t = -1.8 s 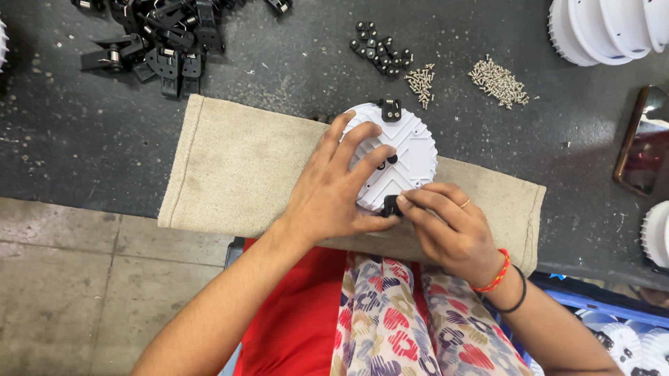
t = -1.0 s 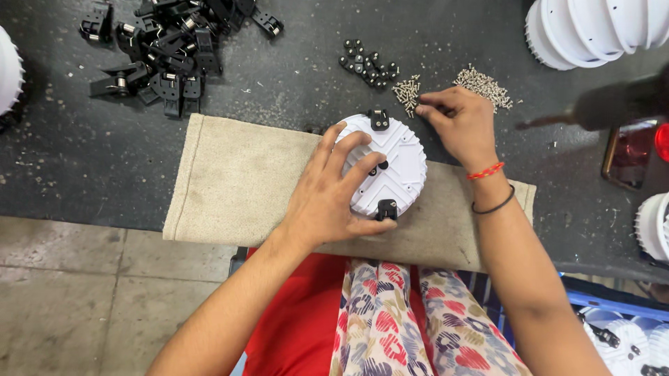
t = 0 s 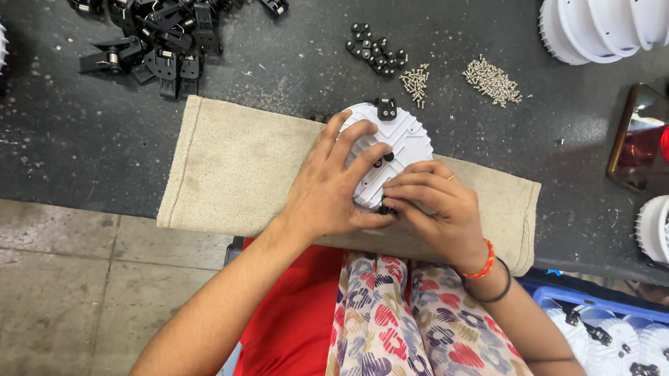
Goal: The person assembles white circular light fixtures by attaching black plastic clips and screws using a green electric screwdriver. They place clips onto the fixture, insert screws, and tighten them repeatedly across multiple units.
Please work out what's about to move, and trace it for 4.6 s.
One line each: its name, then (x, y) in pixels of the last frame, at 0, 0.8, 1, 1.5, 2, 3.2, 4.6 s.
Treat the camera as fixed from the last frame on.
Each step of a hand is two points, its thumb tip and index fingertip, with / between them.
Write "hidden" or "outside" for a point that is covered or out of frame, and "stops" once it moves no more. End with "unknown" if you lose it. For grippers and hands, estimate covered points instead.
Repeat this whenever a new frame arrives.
green electric screwdriver: (663, 81) (663, 81) (663, 81) (576, 199) (569, 214) (565, 198) (558, 210)
black plastic spring clip: (386, 207) (386, 204) (391, 201) (394, 201) (395, 200) (400, 202) (405, 202)
left hand: (383, 217)/(387, 149) (385, 209)/(388, 147) (390, 213)/(386, 147) (392, 212)/(392, 146) (396, 213)/(393, 145) (401, 212)/(396, 145) (407, 215)/(399, 144)
right hand: (394, 202)/(392, 193) (399, 210)/(392, 193) (562, 191)/(594, 171) (599, 179)/(626, 163) (544, 191)/(602, 171) (535, 181)/(587, 161) (505, 193)/(555, 167)

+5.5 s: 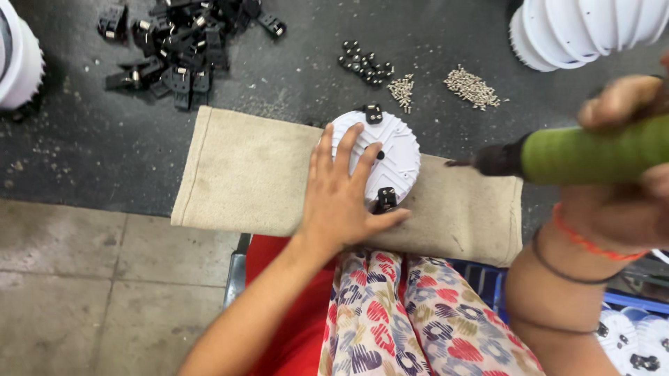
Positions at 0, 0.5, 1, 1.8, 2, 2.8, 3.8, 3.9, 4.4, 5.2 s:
white round light fixture: (374, 159) (367, 149) (368, 142) (397, 173) (397, 172) (399, 173) (365, 166) (364, 165) (368, 165) (373, 166)
green electric screwdriver: (585, 155) (558, 153) (534, 152) (574, 200) (566, 200) (559, 207) (564, 203) (552, 199) (539, 183) (540, 177)
black plastic spring clip: (386, 200) (365, 186) (357, 177) (397, 209) (398, 210) (400, 212) (384, 205) (381, 203) (385, 205) (391, 206)
left hand: (398, 212)/(375, 147) (370, 196)/(341, 165) (361, 189)/(345, 182) (397, 214)/(390, 252) (397, 215)/(393, 252) (398, 218)/(395, 254) (388, 215)/(392, 244) (384, 212)/(388, 246) (388, 214)/(391, 248) (394, 214)/(397, 247)

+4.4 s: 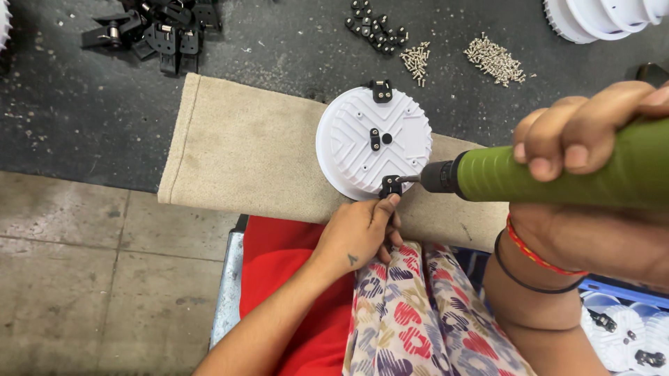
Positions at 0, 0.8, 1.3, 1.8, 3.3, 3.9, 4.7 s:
white round light fixture: (374, 143) (377, 144) (374, 138) (366, 141) (372, 106) (278, 124) outside
green electric screwdriver: (565, 169) (565, 162) (588, 131) (574, 160) (644, 151) (651, 107) (660, 46)
black plastic spring clip: (391, 187) (397, 188) (393, 175) (375, 181) hidden (322, 151) outside
left hand: (393, 196)/(394, 232) (400, 197)/(401, 231) (393, 188)/(392, 223) (377, 186)/(374, 232) (374, 178)/(352, 175) (342, 173)/(316, 133) outside
right hand: (661, 228)/(615, 147) outside/(605, 119) outside/(634, 100) outside/(613, 129) (660, 155)/(645, 127) (545, 129)/(509, 122) (500, 153)/(479, 143)

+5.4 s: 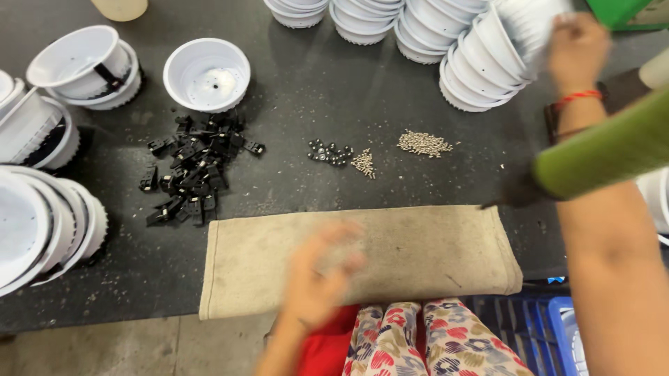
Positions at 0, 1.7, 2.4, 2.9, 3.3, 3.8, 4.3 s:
white round light fixture: (531, 31) (357, 233) (360, 233) (360, 233) (362, 232) stops
green electric screwdriver: (601, 155) (489, 111) (501, 167) (483, 183) (473, 182) stops
small black two-screw clamp: hidden hidden (361, 232) (369, 236) stops
left hand: (339, 269)/(357, 235) (317, 145)/(315, 137) (364, 235)/(362, 226) (359, 251)/(366, 237) (361, 248)/(368, 238) (362, 248)/(369, 238) (360, 241)/(353, 217)
right hand: outside (510, 103)/(494, 89) (478, 161)/(490, 150) (441, 181)/(471, 154) (428, 184)/(456, 157) (415, 190)/(439, 172) (434, 177)/(461, 155)

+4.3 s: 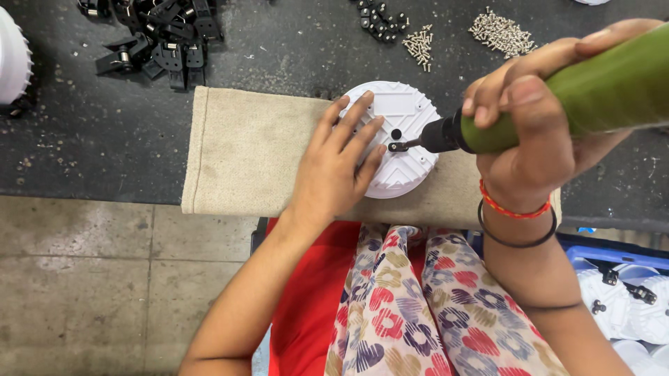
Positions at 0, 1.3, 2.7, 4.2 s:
white round light fixture: (386, 139) (386, 137) (377, 122) (384, 126)
green electric screwdriver: (570, 101) (578, 87) (610, 118) (577, 115)
left hand: (381, 149)/(381, 118) (414, 180)/(371, 94) (401, 192)/(400, 81) (403, 176)/(393, 83)
right hand: (531, 78)/(587, 50) (546, 71)/(595, 35) (604, 107)/(623, 85) (497, 122)/(551, 87)

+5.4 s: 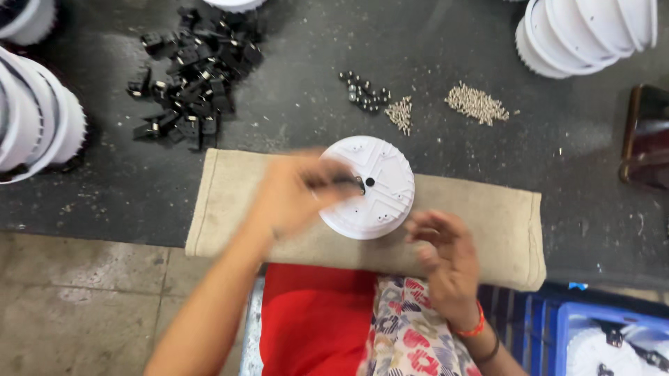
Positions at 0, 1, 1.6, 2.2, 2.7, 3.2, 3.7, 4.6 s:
white round light fixture: (365, 187) (365, 189) (371, 190) (376, 187) stops
small black two-screw clamp: (360, 186) (358, 187) (364, 194) (368, 192) (375, 190) stops
black plastic spring clip: (332, 182) (382, 232) (380, 235) (383, 229) (388, 227) stops
small silver screw: hidden hidden hidden (412, 135) (404, 173) (395, 221) stops
left hand: (352, 195)/(352, 176) (402, 246)/(369, 177) (382, 246)/(371, 183) (387, 239)/(375, 178) (390, 241)/(380, 177) (393, 235)/(384, 176) stops
right hand: (425, 247)/(432, 215) (393, 256)/(384, 269) (379, 258)/(379, 268) (415, 135)/(414, 126) (431, 201)/(416, 189) (402, 226)/(400, 213) (410, 230)/(403, 214) (430, 180)/(424, 176)

